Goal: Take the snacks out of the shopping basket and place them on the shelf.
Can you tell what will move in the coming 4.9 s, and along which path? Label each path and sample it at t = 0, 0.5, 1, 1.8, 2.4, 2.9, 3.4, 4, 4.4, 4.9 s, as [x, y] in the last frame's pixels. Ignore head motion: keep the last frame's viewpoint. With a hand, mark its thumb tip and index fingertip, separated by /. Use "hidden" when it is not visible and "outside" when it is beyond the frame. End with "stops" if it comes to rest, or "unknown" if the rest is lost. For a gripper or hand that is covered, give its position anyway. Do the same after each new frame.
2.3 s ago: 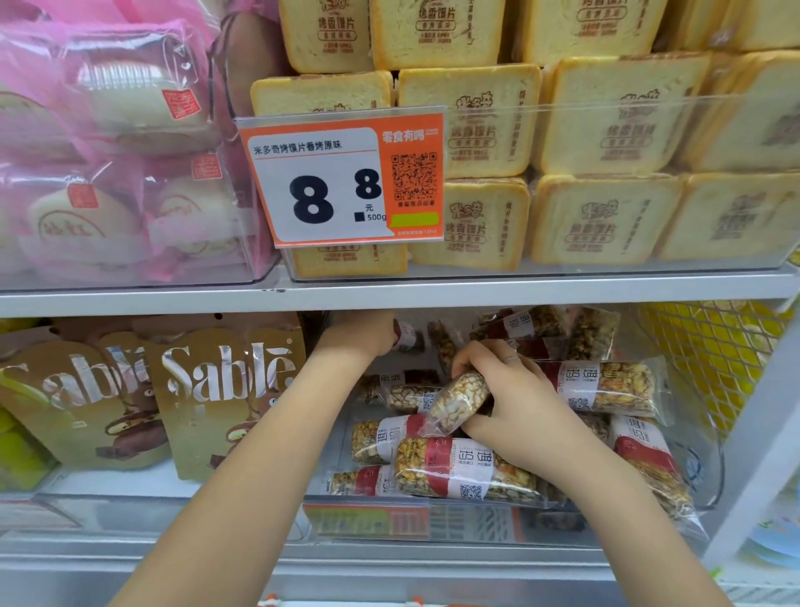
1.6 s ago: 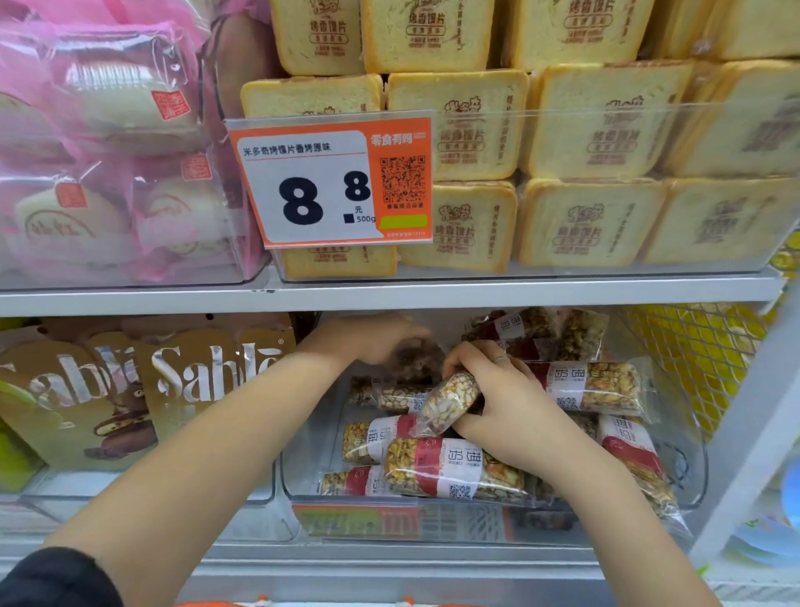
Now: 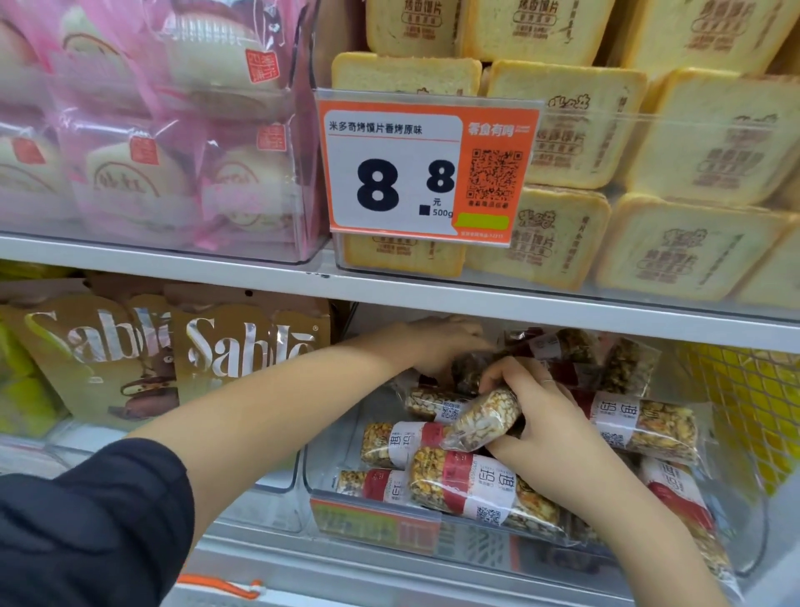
nut bar with red and white label: [482, 419] [483, 419] [483, 419] [530, 398] [559, 392] [541, 385] [553, 370] [564, 426] hidden hidden
nut bar with red and white label: [485, 491] [485, 491] [485, 491] [485, 491] [485, 491] [485, 491] [485, 491] [562, 512] [583, 491] [576, 491]
nut bar with red and white label: [408, 444] [408, 444] [408, 444] [408, 444] [408, 444] [387, 447] [512, 420] [487, 444] [529, 410] [516, 426]
nut bar with red and white label: [440, 405] [440, 405] [440, 405] [453, 402] [431, 385] [408, 409] [408, 409] [408, 409] [408, 409] [419, 414]
nut bar with red and white label: [629, 423] [629, 423] [629, 423] [629, 423] [629, 423] [629, 423] [732, 461] hidden hidden hidden
right hand: [475, 430]/[480, 394] [474, 431]/[480, 394] [475, 428]/[478, 392] [515, 409]/[524, 365] [537, 406]/[550, 363] [532, 393]/[537, 346] [561, 383]/[562, 333] [517, 437]/[530, 371] [593, 384]/[572, 390] [534, 400]/[539, 375]

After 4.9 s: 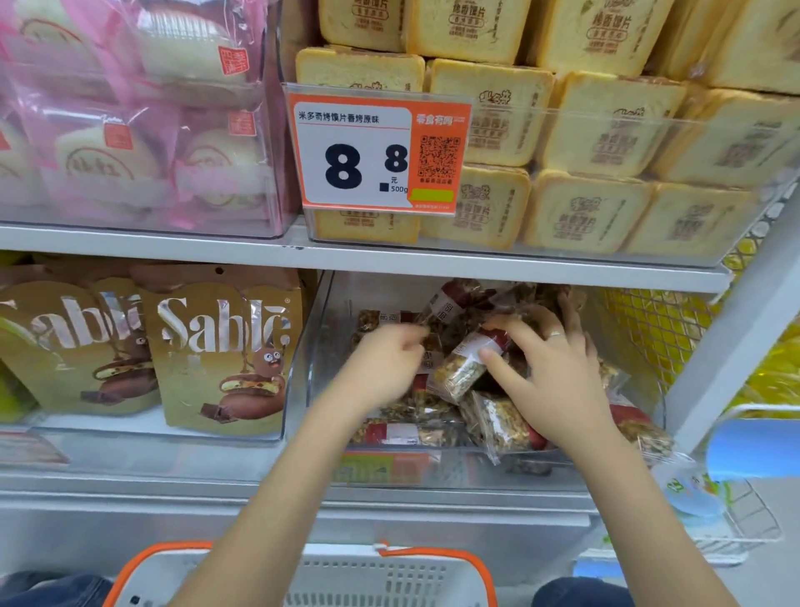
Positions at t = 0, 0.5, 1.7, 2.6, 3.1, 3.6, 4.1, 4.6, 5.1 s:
nut bar with red and white label: [468, 363] [472, 360] [488, 361] stops
nut bar with red and white label: hidden [408, 404] [408, 404] [413, 404] [402, 402] [388, 400] [388, 401] [396, 372] [396, 372]
left hand: [420, 343]/[429, 323] [375, 381]/[381, 366] [375, 360]/[395, 336] [395, 412]/[388, 404] [356, 412]/[385, 385] [358, 413]/[377, 384] [404, 409]/[402, 385] [385, 437]/[399, 429] [374, 448]/[385, 412]
right hand: [483, 347]/[488, 328] [486, 340]/[491, 324] [498, 340]/[500, 319] [497, 337]/[503, 316] [500, 340]/[503, 316] stops

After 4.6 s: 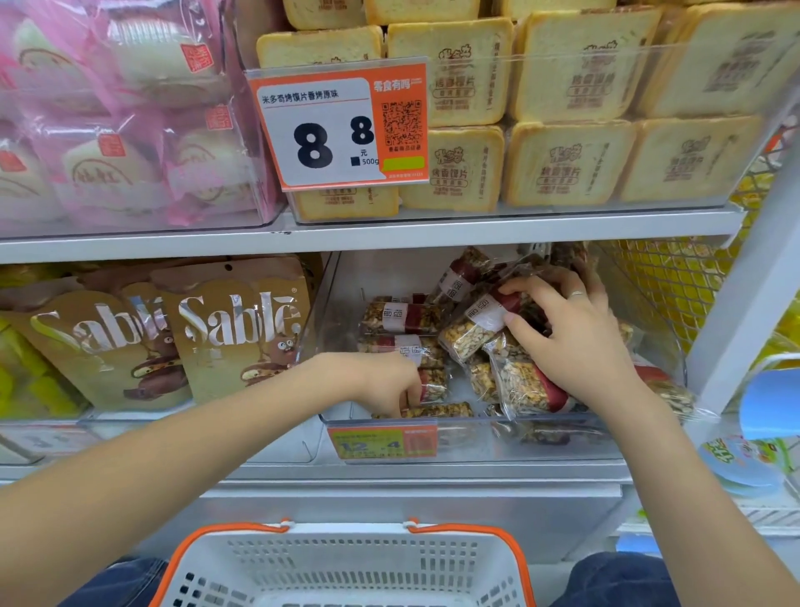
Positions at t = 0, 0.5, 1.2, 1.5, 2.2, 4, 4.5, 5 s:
nut bar with red and white label: [422, 411] [413, 410] [407, 381] [430, 399] [417, 382] hidden hidden [403, 292]
left hand: [399, 414]/[415, 407] [389, 425]/[399, 391] [409, 370]/[383, 380] [401, 370]/[443, 377] [402, 400]/[403, 360] unknown

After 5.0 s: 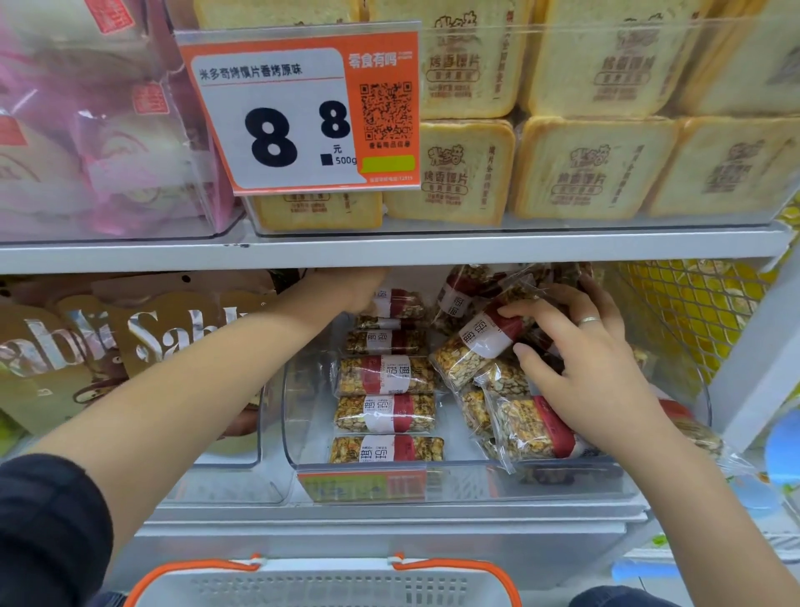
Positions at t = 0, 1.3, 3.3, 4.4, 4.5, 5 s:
nut bar with red and white label: [390, 303] [410, 306] hidden hidden hidden hidden
nut bar with red and white label: [456, 295] [456, 295] [377, 347] [378, 334] [382, 332] [388, 339]
left hand: [376, 317]/[380, 283] [382, 356]/[398, 323] [393, 341]/[405, 320] [380, 305]/[411, 314] [393, 305]/[416, 282] [381, 350]/[401, 321]

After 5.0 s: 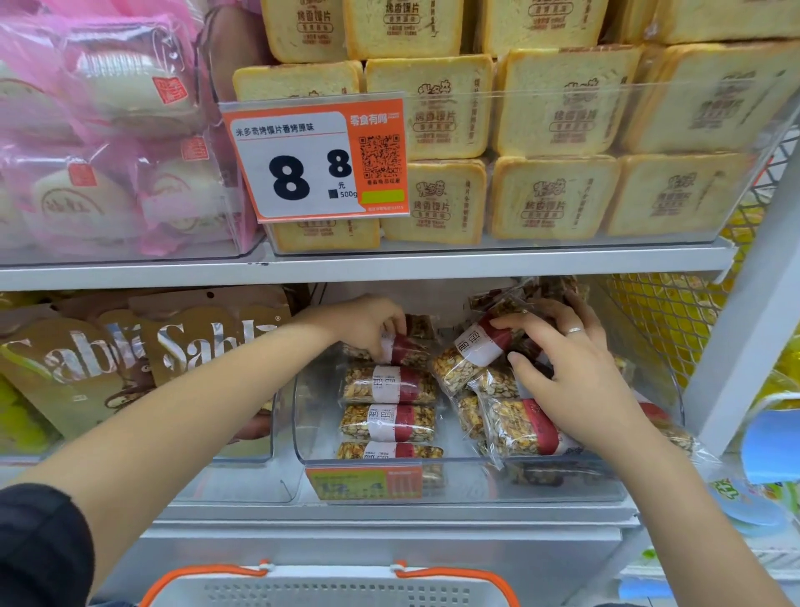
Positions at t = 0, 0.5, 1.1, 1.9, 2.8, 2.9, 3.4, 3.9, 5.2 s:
nut bar with red and white label: [472, 350] [472, 351] [482, 344] [432, 344] [389, 393] [389, 396] [394, 399] stops
left hand: [384, 361]/[403, 334] [400, 344]/[405, 315] [369, 373]/[392, 347] [415, 358]/[414, 325] [362, 389]/[369, 378] [361, 397]/[363, 381] [387, 421]/[402, 351] [377, 356]/[406, 333] [425, 389]/[411, 338]
right hand: [513, 351]/[494, 322] [514, 351]/[492, 322] [516, 341]/[511, 318] [538, 341]/[525, 306] [537, 342]/[538, 319] [537, 341]/[538, 318] [534, 341]/[534, 328] [535, 341]/[533, 330] [540, 336]/[536, 333]

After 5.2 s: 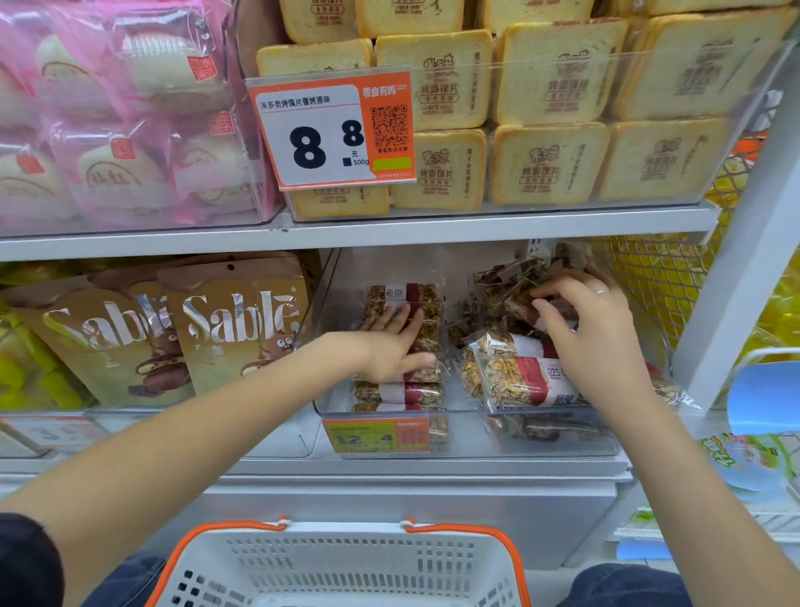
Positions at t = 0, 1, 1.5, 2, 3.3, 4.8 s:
nut bar with red and white label: [530, 380] [455, 328] [450, 347] [422, 333] [397, 396] [397, 396]
left hand: [431, 356]/[418, 310] [414, 337]/[444, 302] [432, 307]/[430, 290] [429, 370]/[435, 288] [352, 369]/[353, 373] [325, 377]/[350, 324]
right hand: [540, 302]/[536, 300] [516, 298]/[508, 303] [445, 356]/[448, 296] [510, 319]/[505, 284] [480, 379]/[467, 310] [480, 332]/[480, 263]

